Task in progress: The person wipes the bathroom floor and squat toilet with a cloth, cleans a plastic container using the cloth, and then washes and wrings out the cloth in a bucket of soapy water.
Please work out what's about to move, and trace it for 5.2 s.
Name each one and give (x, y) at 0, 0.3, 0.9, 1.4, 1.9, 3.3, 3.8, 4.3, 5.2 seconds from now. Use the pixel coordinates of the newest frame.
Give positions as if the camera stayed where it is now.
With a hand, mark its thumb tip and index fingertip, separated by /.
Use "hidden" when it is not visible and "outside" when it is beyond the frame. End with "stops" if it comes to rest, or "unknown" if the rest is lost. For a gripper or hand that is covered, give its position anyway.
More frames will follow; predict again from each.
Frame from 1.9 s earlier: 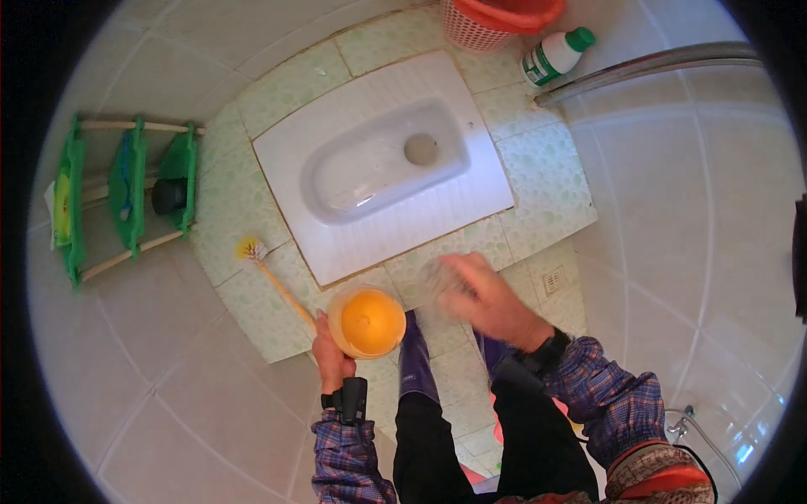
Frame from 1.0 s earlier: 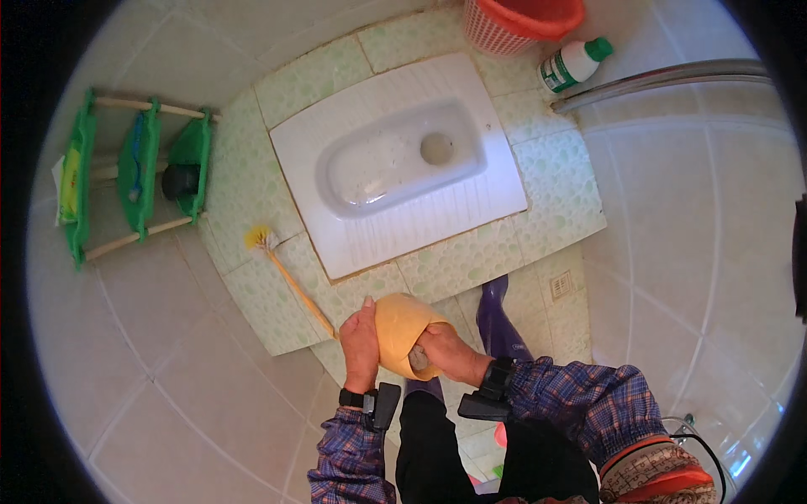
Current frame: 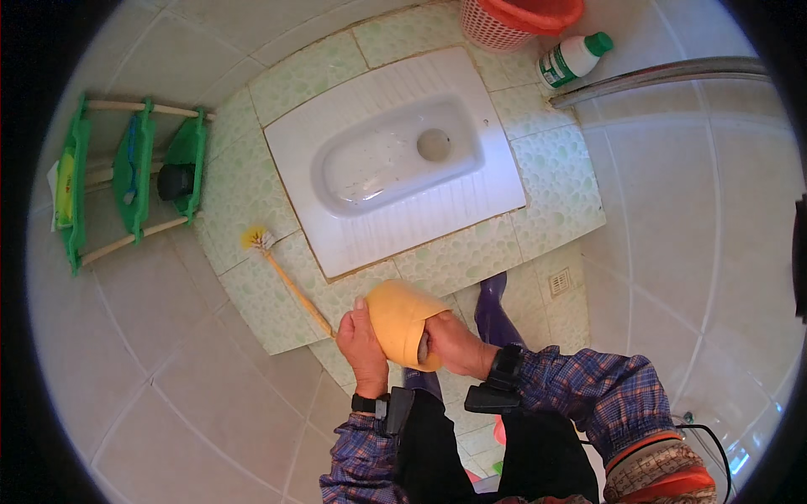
orange plastic toilet brush holder: (403, 323) (403, 308) (406, 299) (393, 305) (409, 310) (411, 313) (394, 302) (412, 310) (392, 326)
gray cleaning cloth: (424, 346) (426, 327) (426, 333) (426, 337) hidden (439, 339) (432, 308) (428, 326) (422, 348)
left hand: (357, 299)/(375, 311) (360, 287)/(380, 293) (360, 282)/(379, 285) (351, 288)/(368, 295) (368, 291)/(379, 295) (360, 294)/(380, 305) (357, 293)/(366, 294) (368, 296)/(386, 298) (345, 310)/(364, 313)
right hand: (410, 319)/(394, 317) (430, 323)/(424, 305) (425, 310)/(419, 277) (415, 316)/(408, 300) (413, 319)/(401, 306) (417, 323)/(404, 313) (448, 334)/(435, 302) (420, 308)/(415, 295) (405, 345)/(385, 328)

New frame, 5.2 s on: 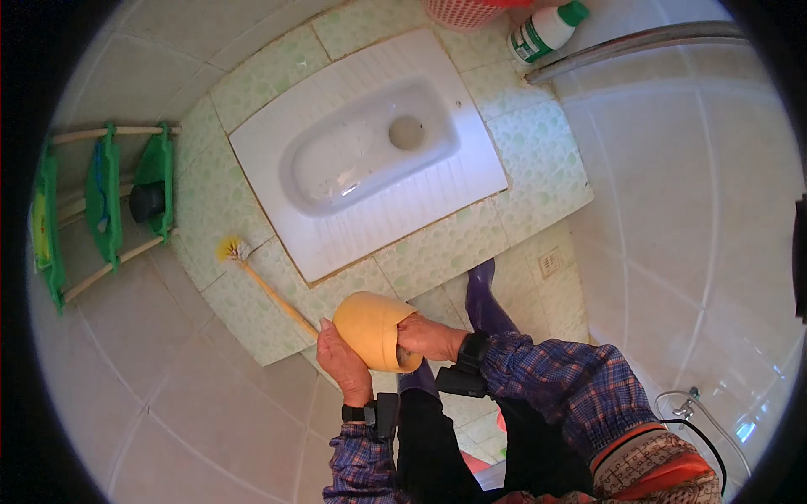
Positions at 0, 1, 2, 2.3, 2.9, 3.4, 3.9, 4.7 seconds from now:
orange plastic toilet brush holder: (373, 331) (359, 320) (383, 333) (403, 290) (528, 232) (580, 215) (575, 154) (569, 149)
gray cleaning cloth: (405, 354) (390, 349) (436, 250) (468, 201) stops
left hand: (323, 320)/(343, 321) (323, 306)/(330, 312) (340, 314)/(368, 306) (351, 280)/(368, 271) (452, 245)/(454, 252) (387, 301)/(387, 306) (317, 334)/(311, 338) (327, 351)/(324, 358)
right hand: (389, 350)/(367, 334) (391, 338)/(373, 315) (437, 257)/(437, 235) (470, 225)/(478, 191) (524, 253)/(524, 220) (553, 242)/(555, 215) (576, 175)/(577, 172) (566, 192)/(566, 193)

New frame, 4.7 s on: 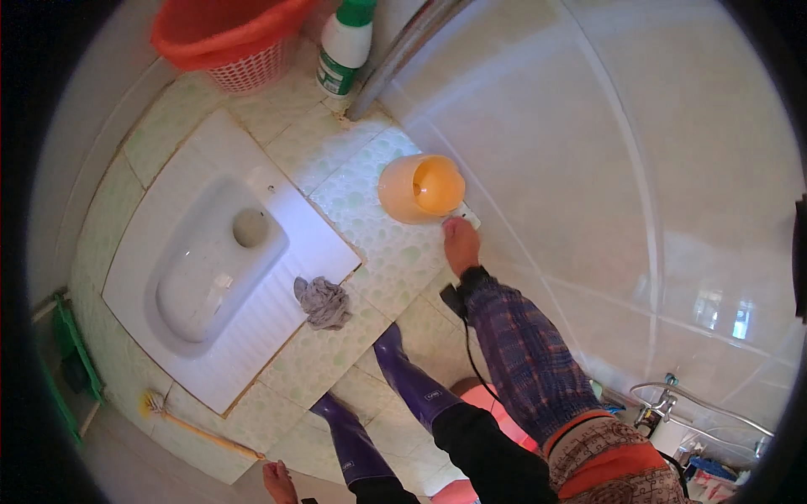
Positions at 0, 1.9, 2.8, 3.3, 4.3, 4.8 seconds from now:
orange-handled toilet brush: (200, 433) (200, 433) (225, 427) (248, 442) (530, 225) (486, 157)
left hand: (276, 459)/(277, 466) (267, 464)/(263, 462) (275, 465)/(267, 459) (297, 483)/(284, 471) (362, 416)/(364, 413) (368, 405)/(368, 405)
right hand: (446, 222)/(447, 222) (494, 209)/(480, 201) (215, 388)/(211, 372) (237, 316)/(235, 308) (513, 210)/(507, 227) (490, 194)/(479, 190)

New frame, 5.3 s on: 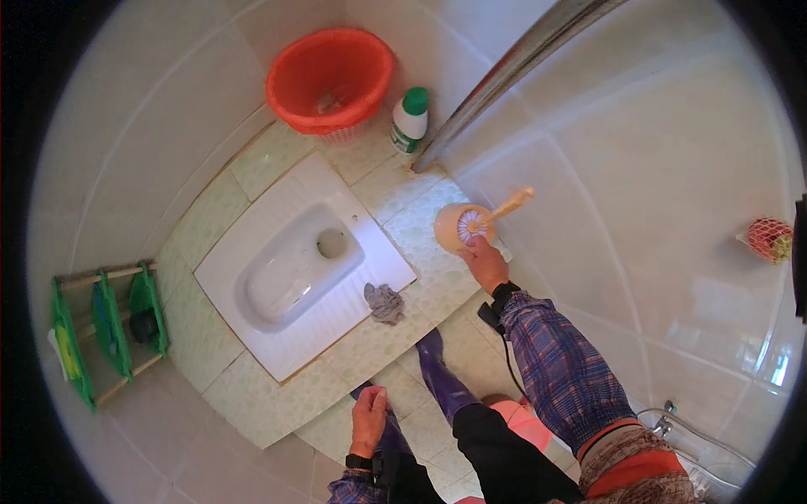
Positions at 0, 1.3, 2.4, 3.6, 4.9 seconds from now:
gray cleaning cloth: (385, 304) (313, 362) (357, 272) (517, 438) (499, 391)
left hand: (385, 389)/(386, 389) (332, 423)/(336, 422) (320, 436)/(323, 431) (506, 454)/(506, 445) (489, 413)/(484, 411)
right hand: (470, 242)/(477, 236) (322, 363)/(311, 356) (369, 258)/(369, 243) (537, 441)/(539, 438) (501, 399)/(506, 396)

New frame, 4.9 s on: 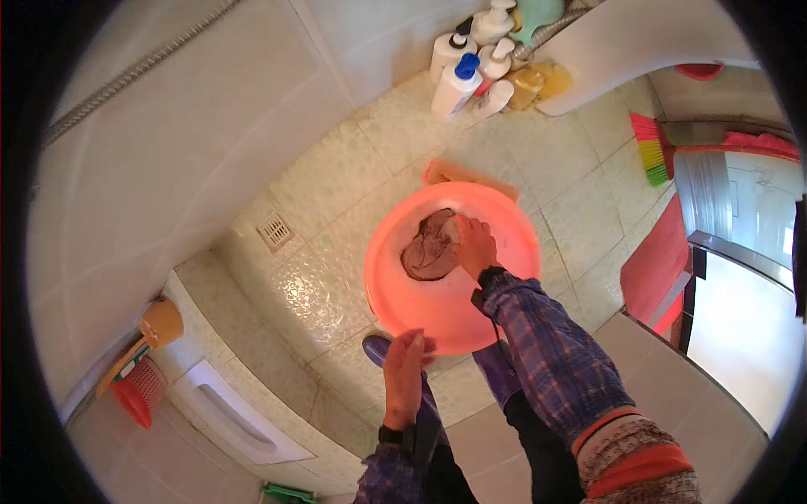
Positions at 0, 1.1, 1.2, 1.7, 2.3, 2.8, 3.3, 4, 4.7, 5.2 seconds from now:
gray cleaning cloth: (431, 246) (425, 279) (424, 267) (454, 340) (514, 353) (532, 394) (504, 328) outside (570, 398) (604, 342)
left hand: (412, 336)/(417, 329) (408, 297)/(409, 291) (409, 302)/(405, 296) (419, 287)/(442, 287) (467, 332)/(538, 323) (563, 407)/(561, 380) (513, 335)/(483, 326) outside/(617, 481) (604, 388)/(572, 358) (604, 348)/(574, 345)
right hand: (460, 234)/(458, 221) (439, 249)/(438, 241) (436, 239)/(434, 227) (502, 377)/(481, 372) (527, 268)/(492, 284) (490, 354)/(468, 344) (483, 296)/(457, 278) (572, 481)/(537, 468) (517, 424)/(478, 400) (563, 276)/(570, 290)

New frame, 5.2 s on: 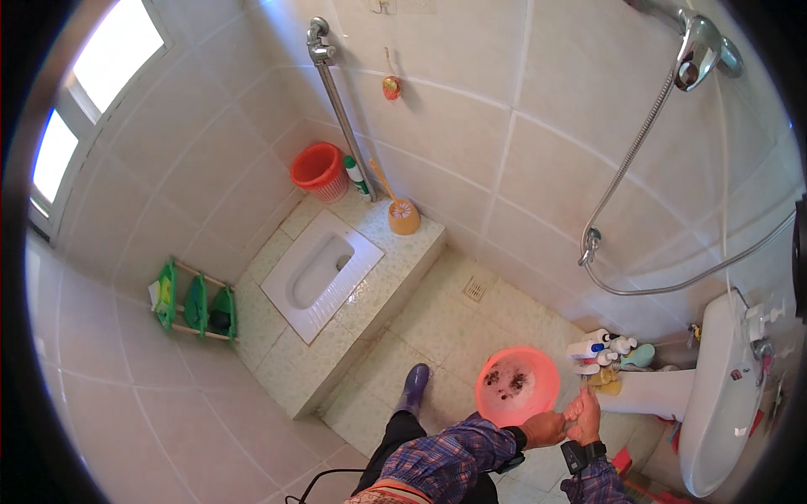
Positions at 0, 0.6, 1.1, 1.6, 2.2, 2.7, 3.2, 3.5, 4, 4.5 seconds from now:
gray cleaning cloth: (569, 423) (553, 404) (466, 351) (385, 295) (336, 299) (289, 315) (256, 338) (263, 331) (239, 310) (235, 246)
left hand: (563, 431)/(553, 427) (545, 408)/(547, 390) (446, 336)/(451, 334) (367, 295)/(375, 296) (300, 296)/(308, 299) (265, 325)/(273, 329) (241, 344)/(247, 346) (256, 357)/(253, 356) (222, 325)/(228, 324) (203, 291)/(206, 290)
right hand: (584, 384)/(581, 391) (558, 388)/(558, 388) (471, 356)/(475, 338) (390, 312)/(396, 304) (356, 282)/(357, 276) (295, 304)/(301, 303) (264, 321)/(268, 316) (269, 314)/(274, 309) (234, 284)/(235, 286) (230, 258)/(224, 246)

